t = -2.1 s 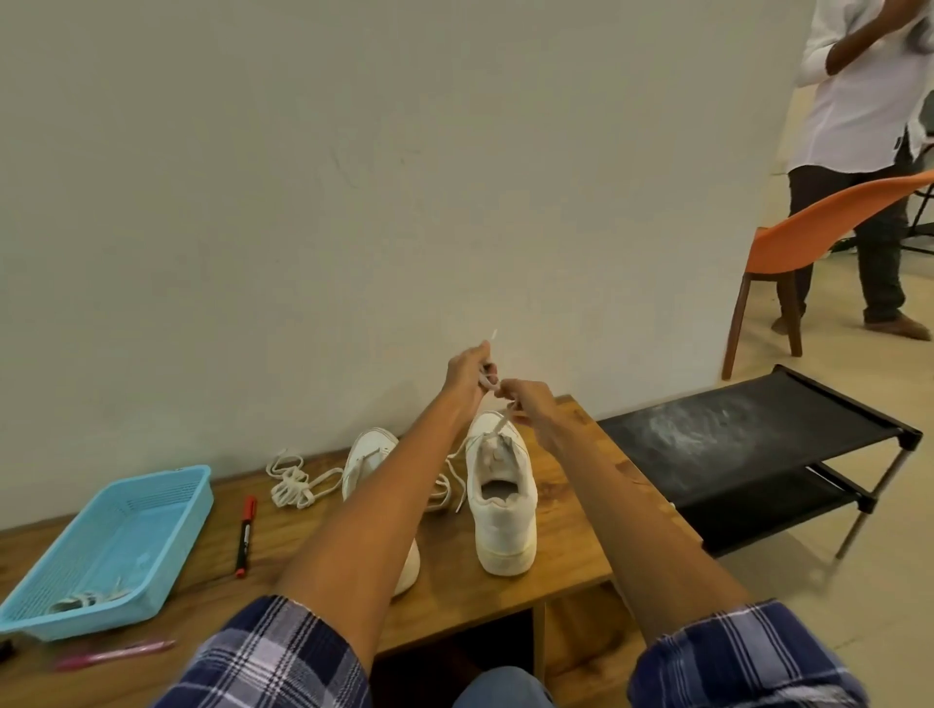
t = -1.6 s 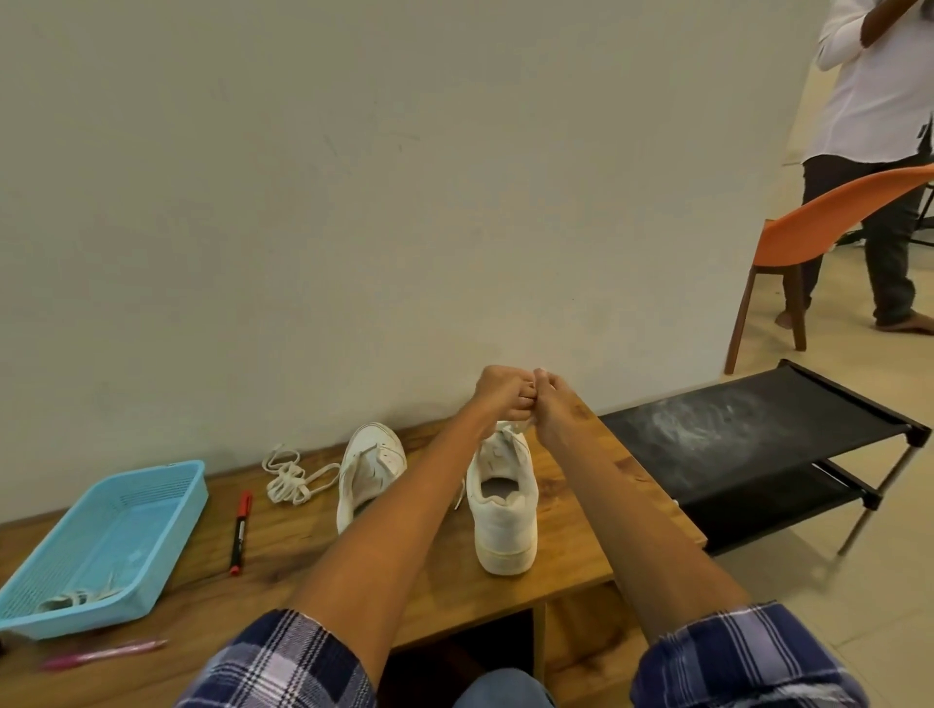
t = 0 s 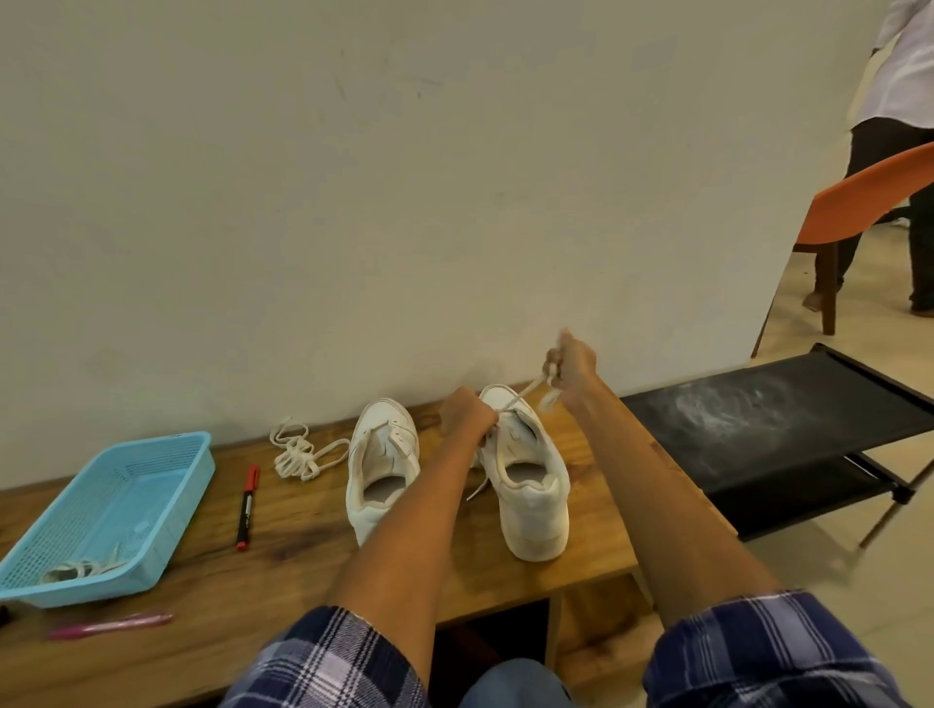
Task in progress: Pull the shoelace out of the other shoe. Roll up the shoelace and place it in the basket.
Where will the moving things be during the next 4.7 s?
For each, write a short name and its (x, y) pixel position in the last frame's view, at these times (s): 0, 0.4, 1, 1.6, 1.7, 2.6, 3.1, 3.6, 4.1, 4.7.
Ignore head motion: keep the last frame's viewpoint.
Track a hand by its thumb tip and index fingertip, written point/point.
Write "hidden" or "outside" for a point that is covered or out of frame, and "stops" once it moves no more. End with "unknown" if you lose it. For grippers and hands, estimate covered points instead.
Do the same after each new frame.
white shoelace: (549, 380) (517, 389) (511, 392) (508, 400) (515, 384) (526, 365) (448, 340) (275, 490) (266, 555) (244, 612)
left hand: (489, 415)/(481, 417) (490, 406)/(478, 416) (489, 404)/(479, 410) (488, 407)/(479, 411) (490, 405)/(481, 414) (476, 407)/(477, 407) (417, 341)/(441, 363) (193, 397)/(217, 411) (169, 396)/(201, 407) (0, 344)/(87, 324)
right hand: (561, 334)/(555, 344) (506, 380)/(508, 395) (499, 395)/(512, 406) (498, 407)/(515, 410) (506, 377)/(518, 398) (519, 368)/(523, 376) (435, 286)/(425, 313) (251, 425)/(271, 402) (192, 431)/(211, 432) (140, 396)/(114, 420)

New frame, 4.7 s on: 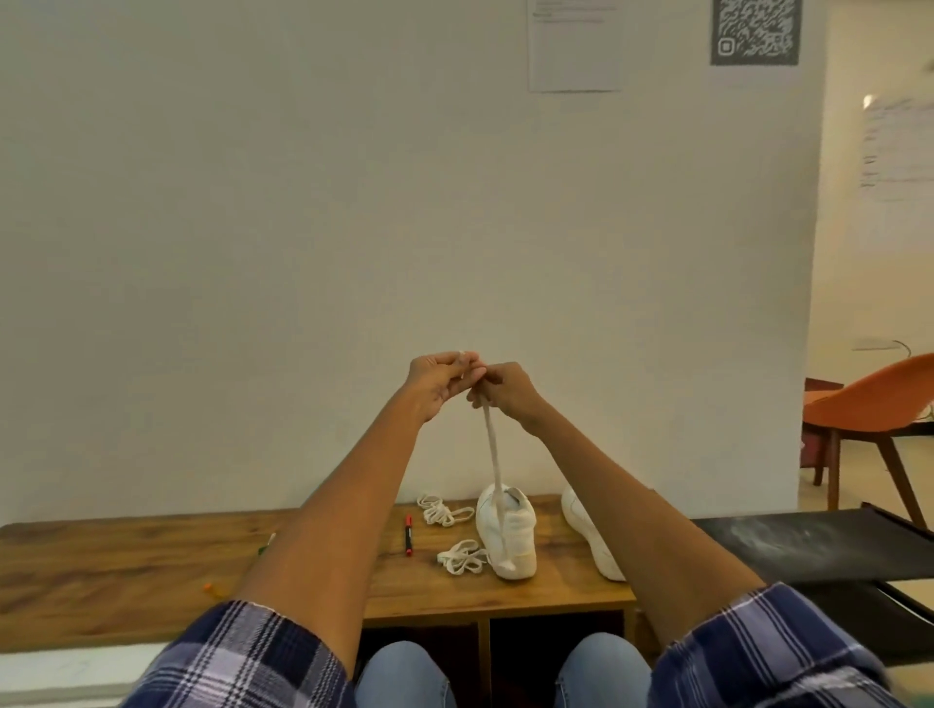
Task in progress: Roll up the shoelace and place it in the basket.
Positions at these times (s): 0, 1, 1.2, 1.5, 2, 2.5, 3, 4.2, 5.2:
white shoelace: (496, 474) (505, 454) (503, 459) (459, 472) (484, 471) (508, 472) (469, 463) (505, 453) (495, 442)
left hand: (471, 359)/(478, 361) (477, 361)/(491, 368) (479, 348)/(494, 361) (466, 354)/(480, 361) (449, 387)/(461, 381) (475, 376)/(483, 385) (458, 363)/(469, 370) (471, 373)/(479, 390) (451, 378)/(463, 387)
right hand: (483, 385)/(470, 394) (487, 328)/(487, 348) (489, 363)/(491, 364) (473, 395)/(451, 379) (461, 380)/(457, 403) (481, 344)/(483, 367) (469, 394)/(461, 393) (474, 349)/(484, 375) (482, 348)/(471, 351)

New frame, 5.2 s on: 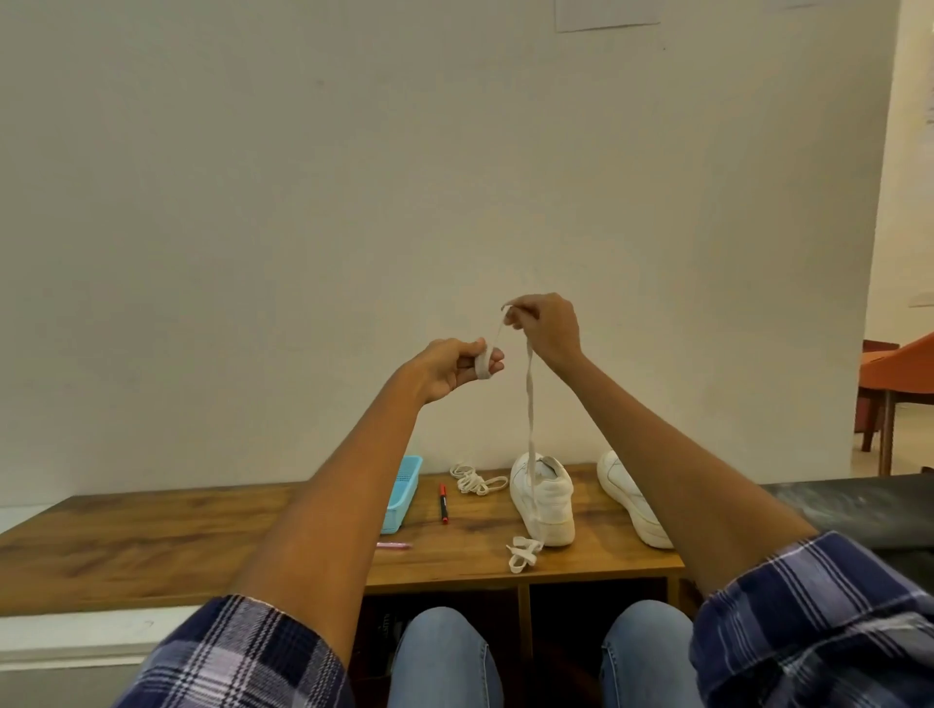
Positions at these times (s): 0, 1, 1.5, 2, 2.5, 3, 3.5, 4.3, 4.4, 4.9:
white shoelace: (531, 409) (532, 415) (495, 412) (511, 409) (540, 395) (502, 395) (507, 394) (522, 372) (499, 365) (495, 360)
left hand: (484, 344)/(496, 353) (498, 347)/(519, 350) (467, 332)/(489, 331) (467, 343)/(471, 354) (498, 343)/(505, 356) (487, 350)/(496, 359) (479, 357)/(485, 364) (489, 336)/(509, 342) (485, 323)/(506, 328) (459, 312)/(480, 316)
right hand: (515, 312)/(504, 315) (529, 314)/(513, 319) (481, 365)/(478, 381) (488, 330)/(489, 348) (505, 300)/(511, 312) (501, 357)/(479, 347) (496, 349)/(496, 351) (502, 334)/(500, 342) (501, 348)/(493, 351) (477, 343)/(472, 362)

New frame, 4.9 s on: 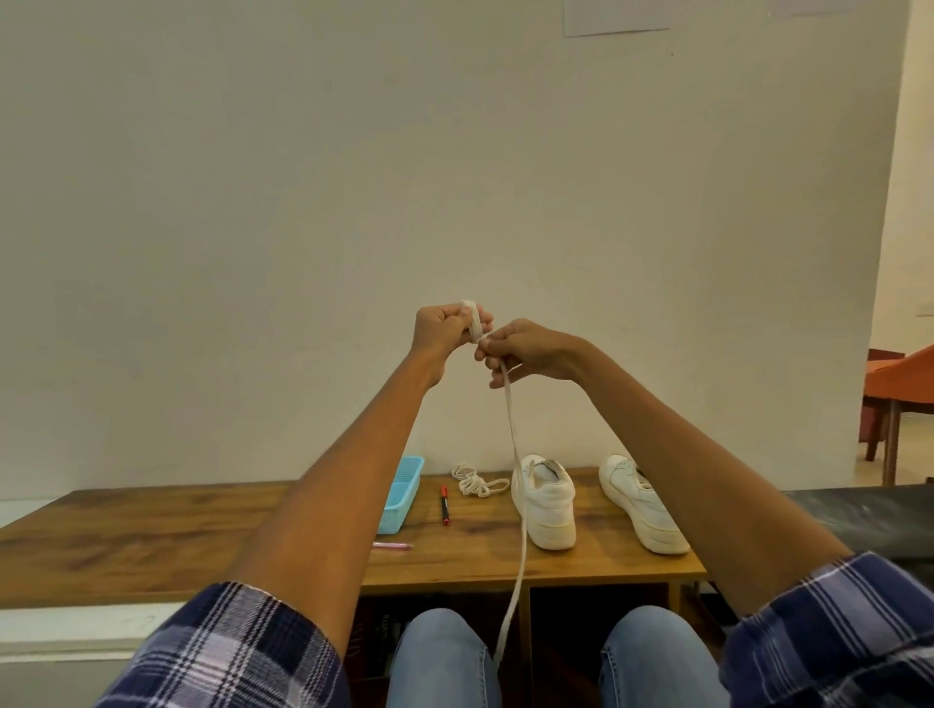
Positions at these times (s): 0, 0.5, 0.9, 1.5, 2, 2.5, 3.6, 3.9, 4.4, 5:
white shoelace: (499, 362) (509, 353) (506, 343) (487, 340) (504, 346) (481, 321) (497, 328) (475, 328) (494, 355) (486, 336)
left hand: (464, 314)/(485, 318) (500, 330)/(507, 346) (503, 307)/(522, 316) (475, 323)/(484, 348) (511, 321)/(519, 338) (476, 289)/(492, 306) (498, 305)/(512, 317) (466, 302)/(481, 316) (495, 328)/(505, 352) (478, 306)/(498, 319)
right hand: (481, 345)/(477, 364) (501, 296)/(502, 314) (520, 334)/(507, 333) (484, 329)/(484, 348) (511, 330)/(513, 344) (483, 340)/(478, 358) (505, 333)/(479, 331) (488, 355)/(479, 373) (503, 302)/(501, 313) (496, 354)/(479, 356)

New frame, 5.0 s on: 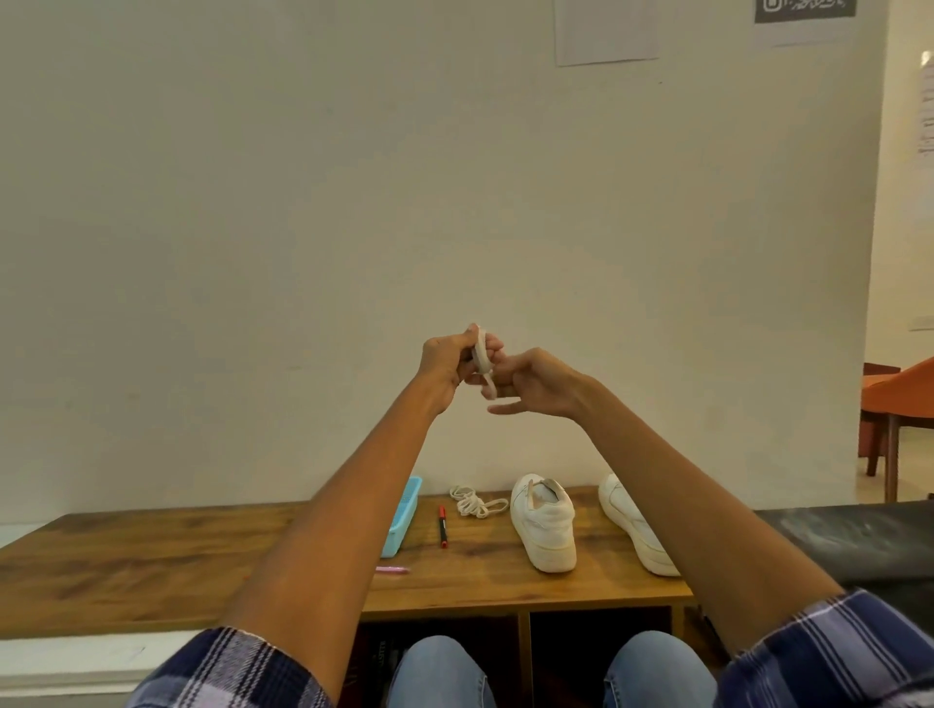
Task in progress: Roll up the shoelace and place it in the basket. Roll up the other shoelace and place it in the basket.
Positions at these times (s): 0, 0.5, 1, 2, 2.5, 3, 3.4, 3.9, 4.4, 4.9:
white shoelace: (482, 358) (475, 375) (480, 387) (405, 435) (378, 469) (384, 493) (366, 503) (368, 507) (378, 506) (378, 506)
white shoelace: (474, 504) (474, 504) (474, 504) (474, 504) (474, 504) (474, 504) (474, 504) (474, 504) (467, 497) (460, 365)
left hand: (474, 328)/(494, 341) (475, 354)/(484, 368) (466, 378)/(485, 376) (401, 412)/(418, 425) (373, 455)/(374, 474) (339, 485)/(339, 486) (336, 501)/(341, 500) (341, 499)/(345, 496) (367, 469)/(365, 471) (448, 392)/(434, 388)
right hand: (492, 375)/(475, 377) (471, 336)/(470, 356) (497, 372)/(466, 370) (412, 432)/(406, 432) (386, 468)/(385, 470) (390, 490)/(389, 494) (372, 497)/(372, 504) (377, 493)/(376, 501) (468, 494)/(468, 495) (462, 357)/(457, 354)

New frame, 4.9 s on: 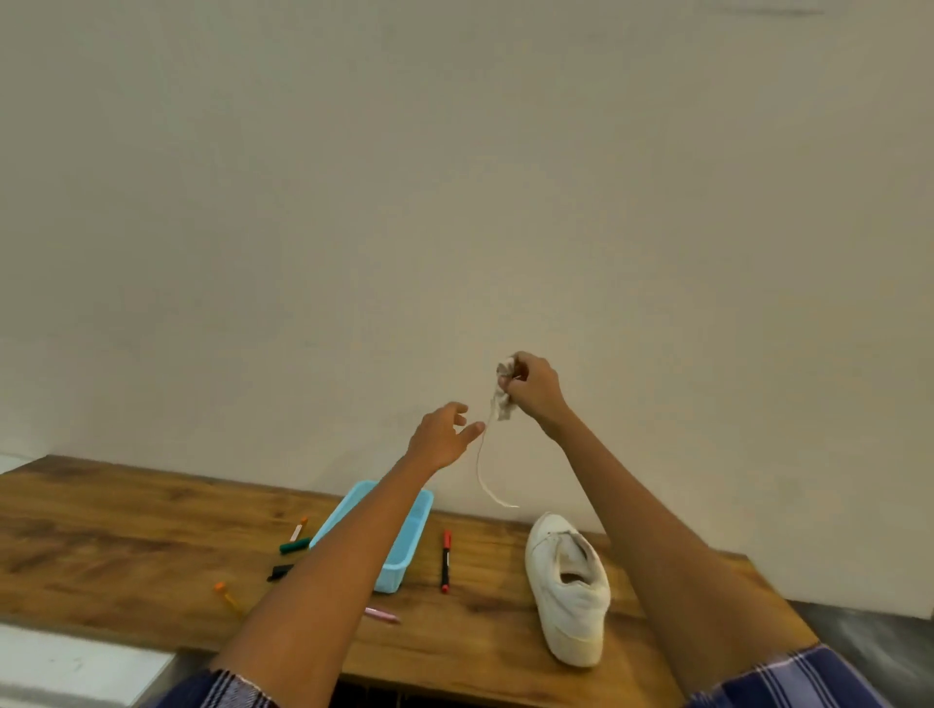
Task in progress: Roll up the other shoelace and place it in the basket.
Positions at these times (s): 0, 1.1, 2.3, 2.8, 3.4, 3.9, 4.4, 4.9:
white shoelace: (504, 394) (606, 565) (634, 576) (669, 590) (624, 597) (648, 583) (690, 610) (568, 581)
left hand: (482, 424)/(465, 410) (580, 415)/(590, 451) (575, 363)/(570, 359) (613, 364)/(627, 363) (646, 310)/(679, 332) (585, 297)/(603, 310) (638, 372)/(632, 385) (628, 301)/(650, 324)
right hand: (509, 385)/(502, 380) (601, 440)/(592, 452) (610, 366)/(603, 398) (640, 307)/(650, 359) (648, 390)/(618, 355) (601, 385)/(584, 427) (641, 326)/(646, 373) (585, 396)/(568, 376)

